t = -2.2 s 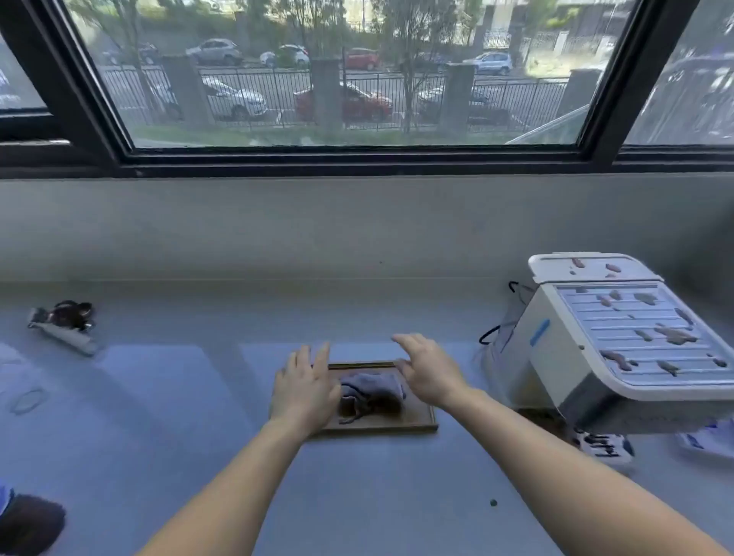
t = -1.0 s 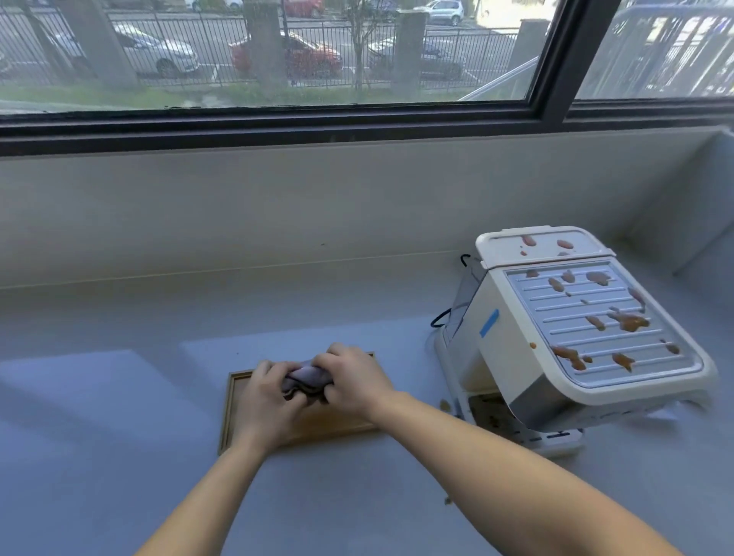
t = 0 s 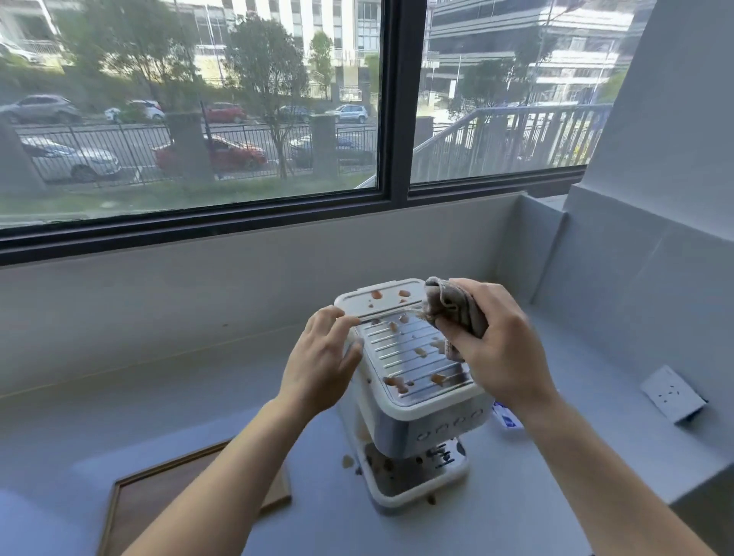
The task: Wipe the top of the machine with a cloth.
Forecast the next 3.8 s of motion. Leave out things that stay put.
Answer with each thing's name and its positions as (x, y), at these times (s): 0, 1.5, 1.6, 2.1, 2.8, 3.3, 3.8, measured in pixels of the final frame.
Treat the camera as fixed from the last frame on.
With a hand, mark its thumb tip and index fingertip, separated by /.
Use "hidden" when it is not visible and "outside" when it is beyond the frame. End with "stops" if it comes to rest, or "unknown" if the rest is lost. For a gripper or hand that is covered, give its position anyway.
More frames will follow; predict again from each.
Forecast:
gray-brown cloth: (453, 310) (449, 334) (447, 337) (438, 351) (436, 358) (429, 362) (398, 367)
left hand: (355, 338)/(355, 321) (365, 332)/(360, 307) (365, 333)/(365, 313) (448, 412)/(440, 416) (422, 413)/(430, 402) stops
right hand: (437, 320)/(446, 285) (455, 336)/(457, 319) (452, 340)/(452, 324) (442, 356)/(437, 329) (441, 363)/(429, 340) (430, 362)/(416, 341) (393, 362)/(383, 351)

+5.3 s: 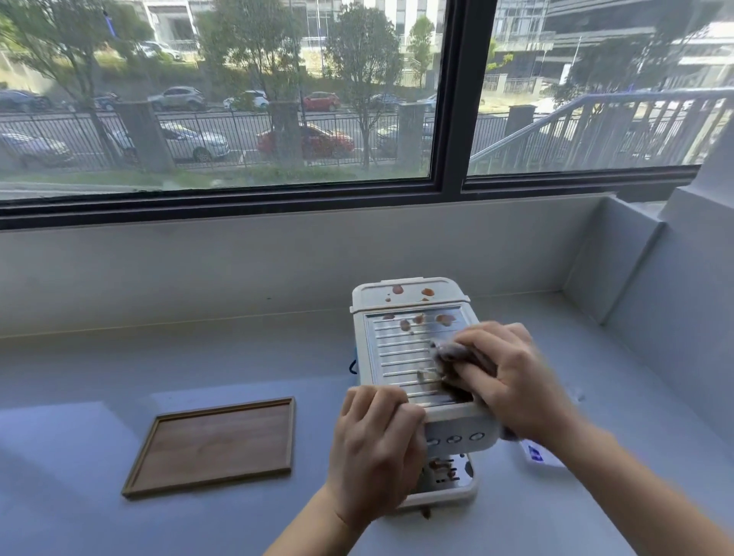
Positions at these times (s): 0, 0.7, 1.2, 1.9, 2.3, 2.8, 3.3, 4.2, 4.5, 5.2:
gray-brown cloth: (459, 362) (439, 329) (439, 332) (431, 351) (422, 306) (407, 326) (390, 341) (411, 302) (430, 308) (398, 280)
left hand: (412, 411)/(413, 414) (422, 389)/(425, 374) (422, 389)/(425, 374) (418, 390)/(425, 382) (422, 385)/(423, 386) (420, 389)/(416, 385) (421, 388)/(416, 389) (419, 386)/(419, 385) (425, 367)/(415, 371) (417, 361)/(409, 358)
right hand: (460, 366)/(449, 348) (451, 334)/(442, 321) (458, 338)/(443, 322) (457, 352)/(432, 339) (431, 309)/(416, 291) (422, 328)/(408, 315) (411, 346)/(386, 329) (427, 306)/(417, 296) (447, 317)/(431, 301) (404, 280)/(405, 281)

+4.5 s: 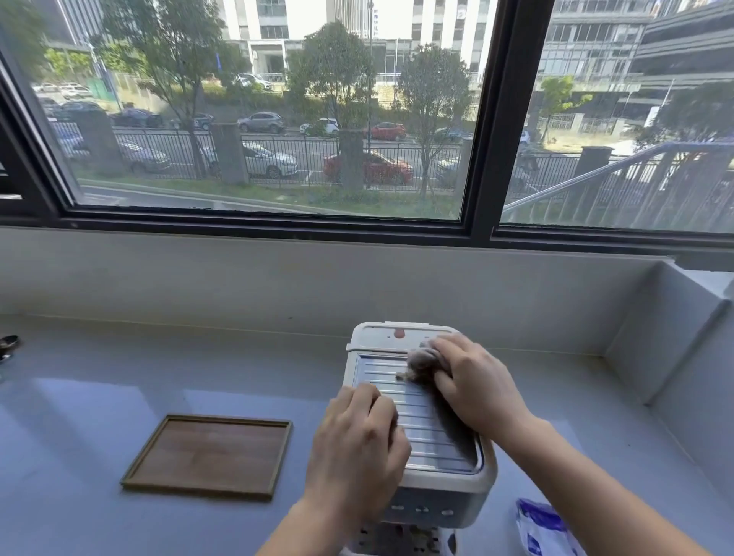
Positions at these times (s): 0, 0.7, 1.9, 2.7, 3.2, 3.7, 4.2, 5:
gray-brown cloth: (424, 360) (399, 324) (359, 325) (360, 337) (403, 385) (398, 366) (398, 403) (409, 427)
left hand: (399, 424)/(390, 426) (395, 415)/(389, 410) (398, 417)/(389, 411) (391, 417)/(385, 412) (393, 418)/(387, 410) (360, 376)/(360, 356) (366, 350)/(376, 334) (371, 359)/(388, 345)
right hand: (441, 372)/(427, 352) (405, 325)/(408, 326) (354, 331)/(352, 301) (355, 339)/(351, 324) (406, 400)/(393, 373) (400, 375)/(387, 343) (401, 412)/(384, 376) (415, 442)/(400, 408)

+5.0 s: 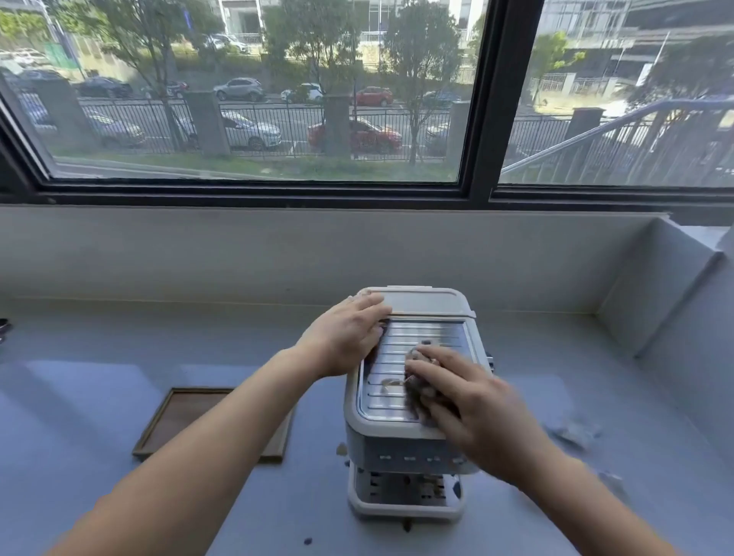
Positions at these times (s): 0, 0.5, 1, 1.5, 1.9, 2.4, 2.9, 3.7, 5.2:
gray-brown cloth: (420, 384) (467, 337) (458, 351) (435, 382) (445, 376) (456, 383) (505, 476) (497, 358) (334, 336)
left hand: (378, 323)/(393, 309) (413, 362)/(416, 329) (414, 361)/(415, 330) (414, 361)/(416, 337) (399, 358)/(408, 352) (381, 402)/(383, 372) (383, 411)/(378, 374) (375, 400)/(372, 388) (325, 317)/(314, 303)
right hand: (427, 398)/(411, 366) (464, 343)/(465, 308) (453, 358)/(448, 330) (430, 400)/(426, 368) (440, 376)/(439, 349) (451, 388)/(446, 362) (488, 476)/(512, 441) (485, 339)/(482, 334) (330, 355)/(315, 339)

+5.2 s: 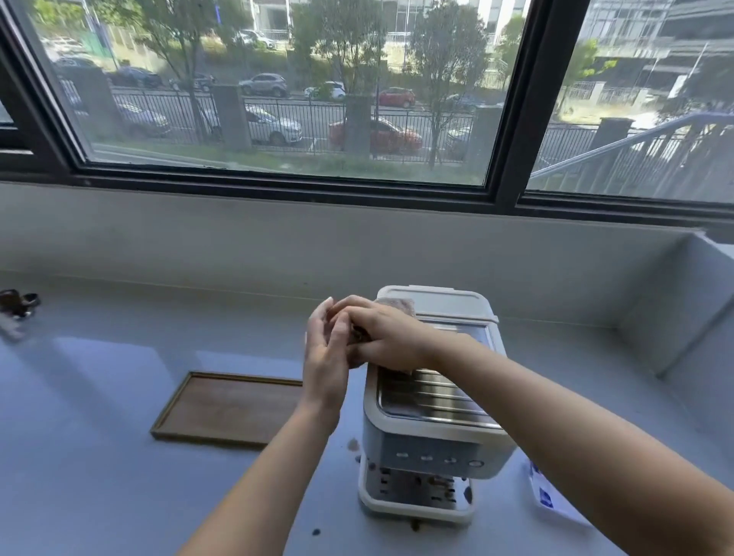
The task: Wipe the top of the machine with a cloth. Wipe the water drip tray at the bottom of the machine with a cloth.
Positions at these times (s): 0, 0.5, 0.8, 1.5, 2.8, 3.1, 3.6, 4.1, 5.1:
gray-brown cloth: (357, 332) (358, 379) (385, 448) (516, 518) outside (493, 555) (456, 492) (453, 480) (441, 487)
left hand: (350, 313)/(339, 298) (344, 381)/(351, 388) (377, 445)/(360, 420) (502, 509)/(499, 522) (295, 551)/(281, 514) (282, 524)/(269, 481) (286, 526)/(270, 481) (285, 528)/(270, 484) outside/(388, 504)
right hand: (351, 350)/(337, 334) (429, 322)/(430, 307) (436, 318)/(430, 309) (450, 325)/(445, 318) outside outside/(485, 528) (450, 498)/(455, 467) (453, 487)/(456, 475) (450, 503)/(451, 470)

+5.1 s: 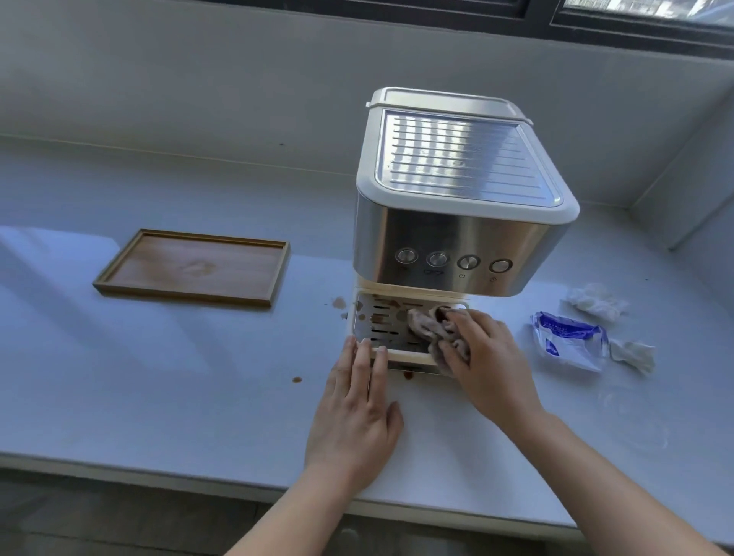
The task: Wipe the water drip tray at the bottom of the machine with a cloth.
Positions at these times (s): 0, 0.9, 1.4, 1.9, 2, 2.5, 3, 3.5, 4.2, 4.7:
gray-brown cloth: (438, 332) (443, 323) (447, 337) (428, 319) (405, 315) (389, 319) (378, 321) (394, 331) (363, 314) (370, 325)
left hand: (391, 402)/(377, 349) (390, 406)/(374, 350) (389, 406)/(373, 350) (389, 406)/(375, 351) (389, 406)/(374, 352) (388, 404)/(373, 350) (389, 399)/(374, 344) (385, 399)/(377, 346) (378, 400)/(375, 344) (373, 402)/(374, 352)
right hand: (447, 346)/(450, 316) (449, 324)/(450, 310) (458, 354)/(458, 346) (442, 323)/(445, 324) (415, 310)/(422, 315) (409, 323)/(398, 303) (398, 322)/(384, 308) (403, 348)/(397, 317) (373, 306)/(367, 307) (381, 335)/(370, 320)

